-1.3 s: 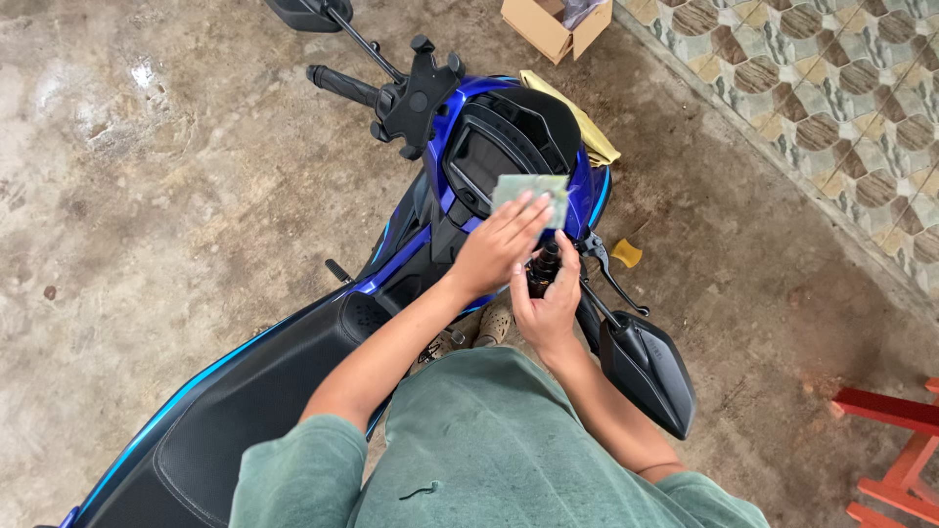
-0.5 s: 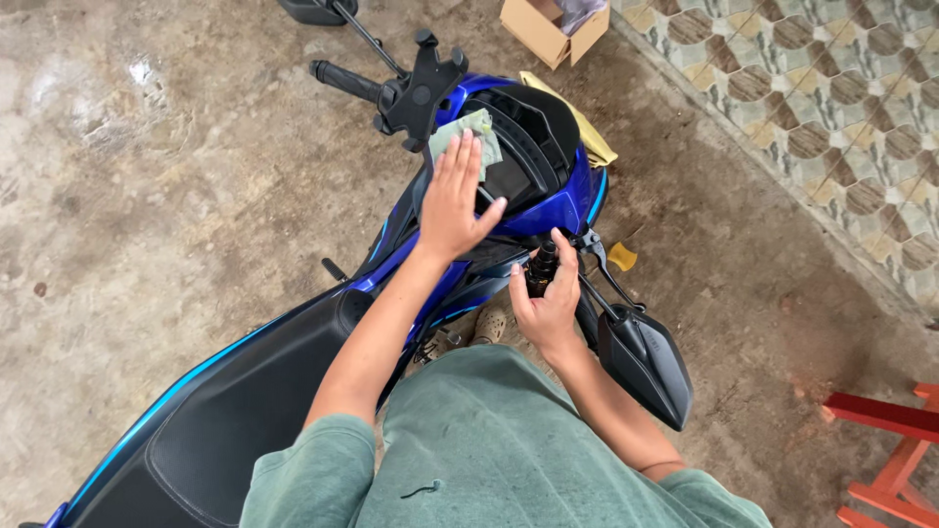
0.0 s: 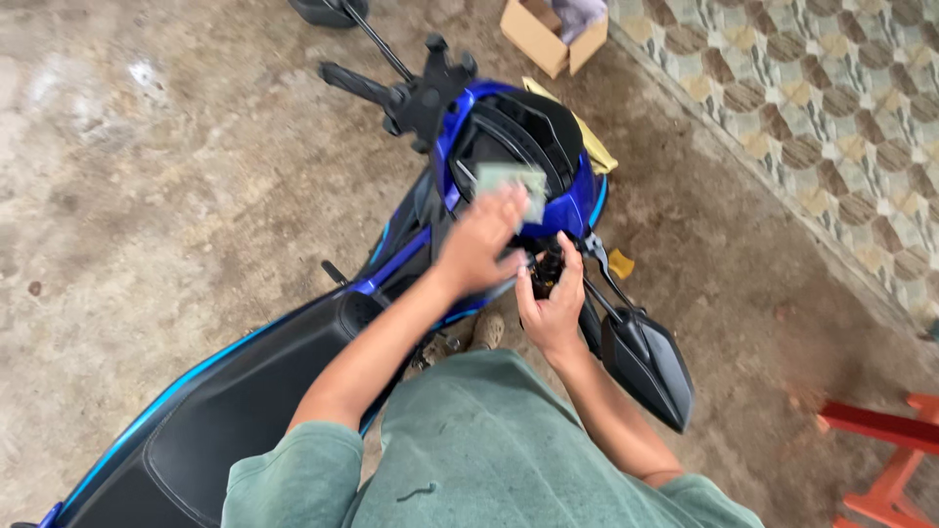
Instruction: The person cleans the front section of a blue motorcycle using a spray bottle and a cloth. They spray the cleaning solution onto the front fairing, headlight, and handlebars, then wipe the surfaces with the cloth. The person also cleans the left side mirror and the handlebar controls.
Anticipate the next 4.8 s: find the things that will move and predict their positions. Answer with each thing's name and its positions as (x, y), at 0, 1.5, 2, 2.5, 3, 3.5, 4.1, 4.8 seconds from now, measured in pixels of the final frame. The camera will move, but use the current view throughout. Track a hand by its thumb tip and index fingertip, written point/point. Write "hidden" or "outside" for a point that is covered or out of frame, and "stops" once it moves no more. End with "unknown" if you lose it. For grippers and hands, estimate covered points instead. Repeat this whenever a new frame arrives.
light green cloth: (511, 191) (521, 187) (479, 208) (528, 222) (475, 126) (455, 151) (491, 208) (490, 224)
small black spray bottle: (547, 270) (553, 268) (550, 270) (547, 263) (545, 256) (538, 260) (529, 243) (539, 261)
left hand: (520, 260)/(524, 198) (524, 223)/(528, 180) (470, 226)/(489, 207) (516, 243)/(533, 226) (485, 169)/(471, 125) (476, 185)/(448, 146) (511, 244)/(487, 206) (493, 250)/(496, 221)
right hand: (524, 269)/(563, 234) (528, 264)/(565, 233) (527, 267)/(559, 233) (525, 260)/(562, 228) (523, 254)/(562, 220) (516, 255)/(546, 225) (512, 235)/(539, 207) (519, 251)/(557, 231)

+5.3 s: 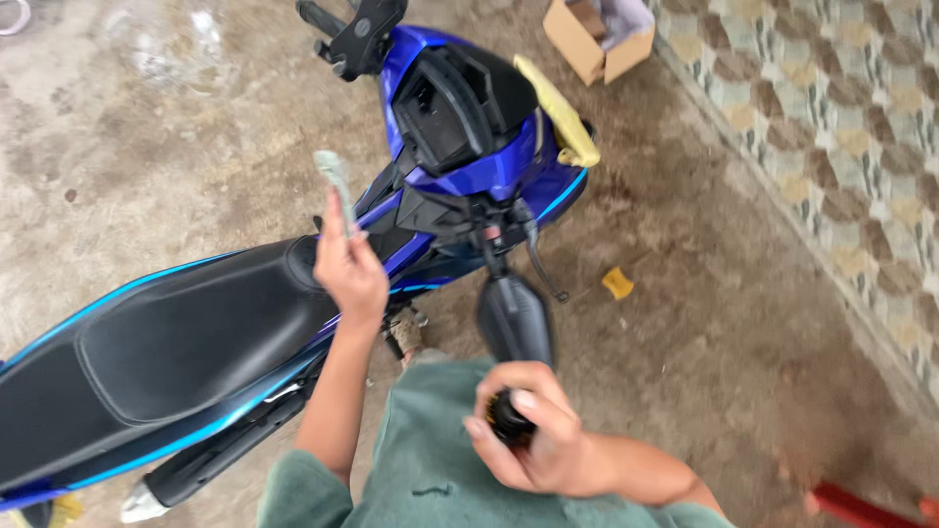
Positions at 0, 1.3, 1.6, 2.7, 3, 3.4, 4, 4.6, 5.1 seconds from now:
light green cloth: (336, 188) (551, 289) (463, 199) (499, 221) (462, 145) (463, 147) (499, 204) (534, 156) (531, 129)
small black spray bottle: (511, 417) (600, 154) (597, 121) (559, 131) (554, 134) (552, 101) (575, 75) (650, 21) (680, 17)
left hand: (350, 236)/(331, 195) (586, 332)/(578, 297) (498, 216)/(468, 187) (604, 210)/(513, 207) (554, 143)/(472, 130) (564, 146)/(478, 137) (538, 214)/(504, 194) (564, 176)/(541, 152) (549, 156)/(529, 123)
right hand: (474, 416)/(526, 396) (568, 159)/(592, 117) (570, 138)/(587, 87) (543, 152)/(533, 108) (536, 156)/(523, 111) (535, 123)/(524, 72) (554, 91)/(553, 47) (627, 42)/outside (663, 45)/outside

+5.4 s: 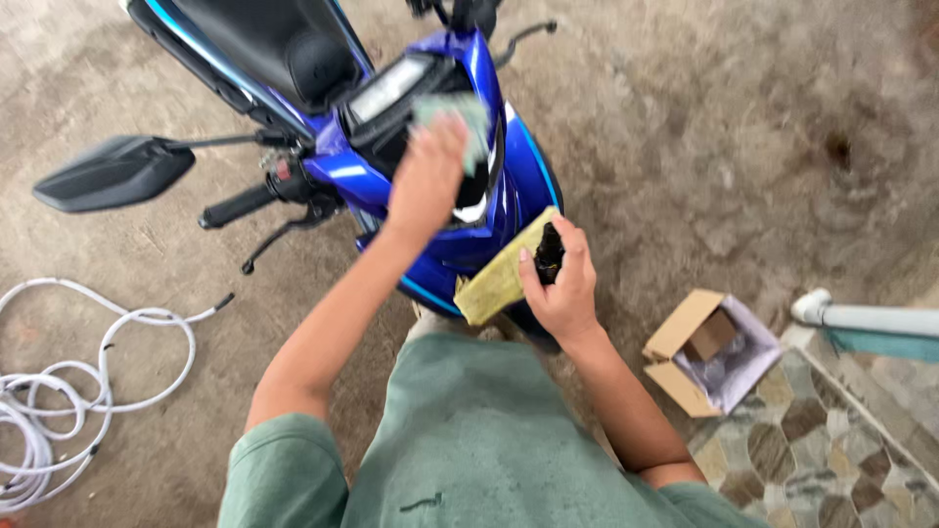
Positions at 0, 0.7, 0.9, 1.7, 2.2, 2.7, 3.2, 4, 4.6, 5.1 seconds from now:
light green cloth: (452, 129) (477, 231) (450, 222) (417, 194) (429, 238) (457, 260) (456, 79) (498, 224) (506, 90) (444, 45)
small black spray bottle: (549, 255) (521, 272) (526, 274) (548, 271) (550, 316) (547, 324) (566, 151) (565, 134) (595, 105) (585, 53)
left hand: (444, 155)/(452, 110) (461, 266)/(477, 229) (432, 254)/(451, 219) (440, 229)/(423, 195) (451, 262)/(432, 228) (480, 290)/(463, 256) (479, 115)/(460, 72) (505, 259)/(501, 234) (509, 120)/(515, 90) (477, 60)/(437, 36)
right hand: (526, 252)/(557, 216) (498, 274)/(531, 235) (506, 269)/(543, 235) (525, 277)/(548, 231) (528, 321)/(545, 272) (526, 333)/(538, 282) (543, 162)/(557, 107) (548, 139)/(550, 104) (574, 118)/(584, 69) (568, 71)/(569, 17)

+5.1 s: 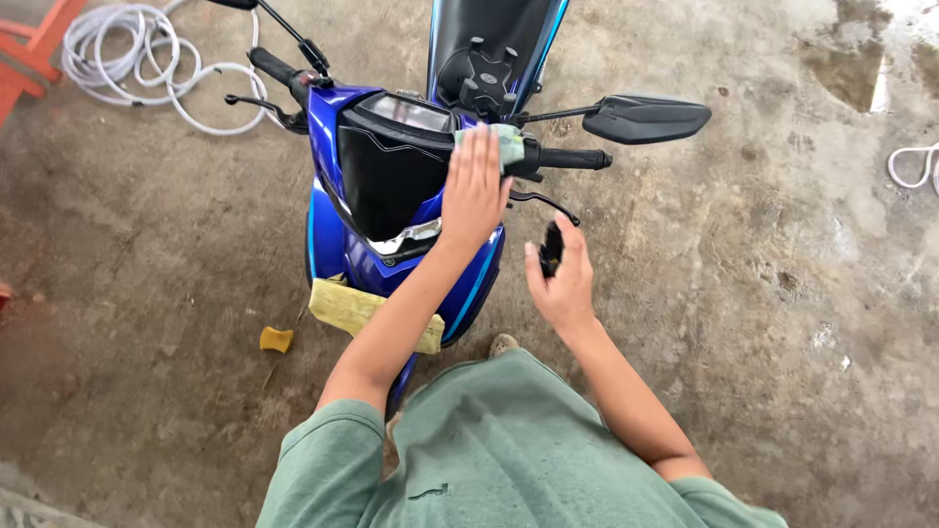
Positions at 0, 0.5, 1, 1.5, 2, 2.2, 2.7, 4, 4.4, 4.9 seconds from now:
light green cloth: (493, 145) (499, 157) (457, 195) (515, 139) (464, 205) (503, 150) (509, 137) (497, 180) (461, 233) (513, 166)
small black spray bottle: (550, 251) (545, 233) (554, 231) (556, 235) (557, 241) (554, 235) (559, 237) (550, 235) (550, 233) (564, 248)
left hand: (510, 180)/(490, 134) (507, 193)/(486, 147) (441, 217)/(453, 186) (500, 166)/(508, 123) (471, 236)/(457, 198) (516, 197)/(494, 147) (534, 178)/(505, 123) (494, 195)/(499, 154) (456, 245)/(464, 213) (522, 186)/(529, 146)
right hand: (531, 248)/(560, 217) (523, 235)/(551, 199) (533, 230)/(560, 193) (535, 233)/(567, 198) (535, 243)/(565, 208) (533, 236)/(564, 199) (538, 240)/(570, 197) (530, 237)/(554, 198) (529, 236)/(554, 197) (544, 247)/(569, 208)

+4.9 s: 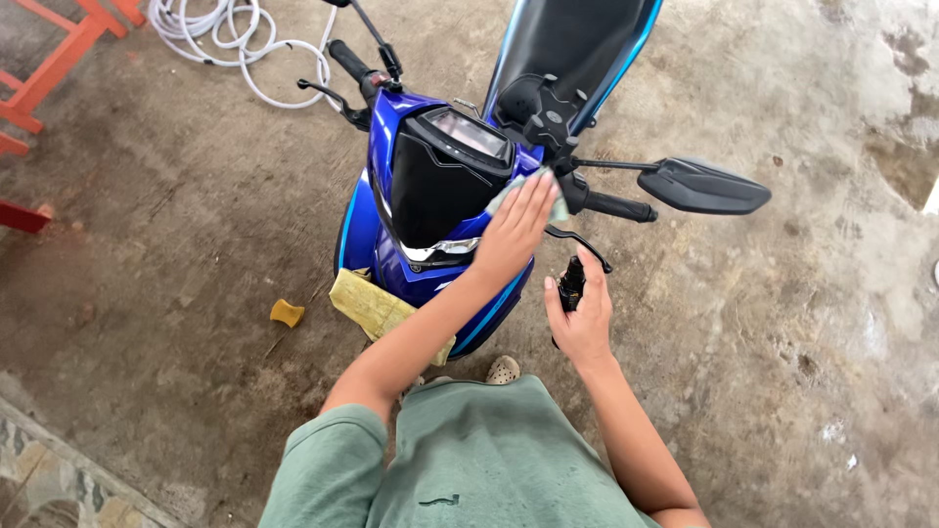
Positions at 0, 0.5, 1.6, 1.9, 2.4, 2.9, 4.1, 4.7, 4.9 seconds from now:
light green cloth: (531, 198) (514, 188) (529, 182) (519, 165) (513, 159) (518, 173) (481, 254) (496, 237) (495, 221)
small black spray bottle: (571, 285) (565, 276) (565, 276) (571, 276) (570, 276) (563, 271) (536, 259) (563, 290) (555, 295)
left hand: (536, 219)/(549, 182) (515, 204)/(521, 168) (542, 208)/(533, 174) (533, 177)/(521, 163) (511, 172)/(511, 150) (517, 189)/(518, 164) (472, 265)/(473, 252) (484, 258)/(491, 233) (489, 243)/(503, 215)
right hand: (550, 281)/(581, 248) (544, 274)/(577, 239) (544, 272)/(579, 239) (550, 272)/(586, 240) (551, 272)/(584, 240) (542, 270)/(567, 238) (524, 255)/(541, 227) (551, 287)/(574, 261) (542, 292)/(565, 264)

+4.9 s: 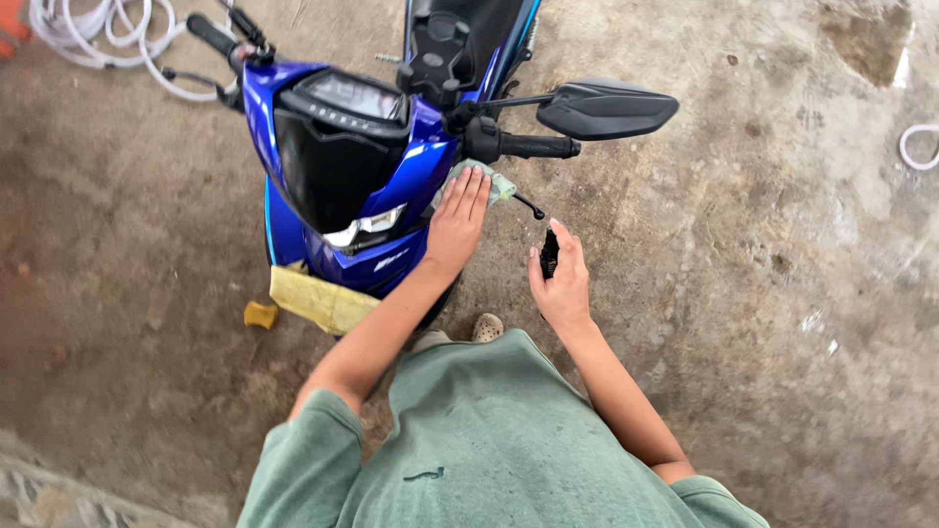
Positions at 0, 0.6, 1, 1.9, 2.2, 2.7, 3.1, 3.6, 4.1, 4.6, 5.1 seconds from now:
light green cloth: (478, 183) (512, 173) (559, 218) (537, 244) (523, 184) (546, 210) (547, 210) (497, 194) (504, 197) (517, 201) (537, 212)
small black spray bottle: (549, 254) (543, 246) (542, 251) (593, 216) (591, 207) (597, 211) (589, 213) (591, 214) (592, 215) (588, 219) (585, 219)
left hand: (476, 207)/(486, 175) (505, 201)/(519, 171) (543, 216)/(552, 203) (516, 248)/(527, 229) (514, 195)/(528, 171) (530, 212)/(534, 201) (567, 241)/(572, 225) (486, 217)/(506, 190) (507, 213)/(519, 182) (560, 229)/(560, 218) (542, 208)/(521, 215)
right hand: (535, 252)/(556, 221) (530, 244)/(552, 215) (526, 249)/(550, 218) (575, 213)/(605, 184) (570, 208)/(597, 174) (578, 209)/(608, 177) (572, 210)/(599, 179) (571, 211)/(600, 179) (572, 215)/(600, 180) (566, 219)/(596, 186) (565, 220)/(593, 186)

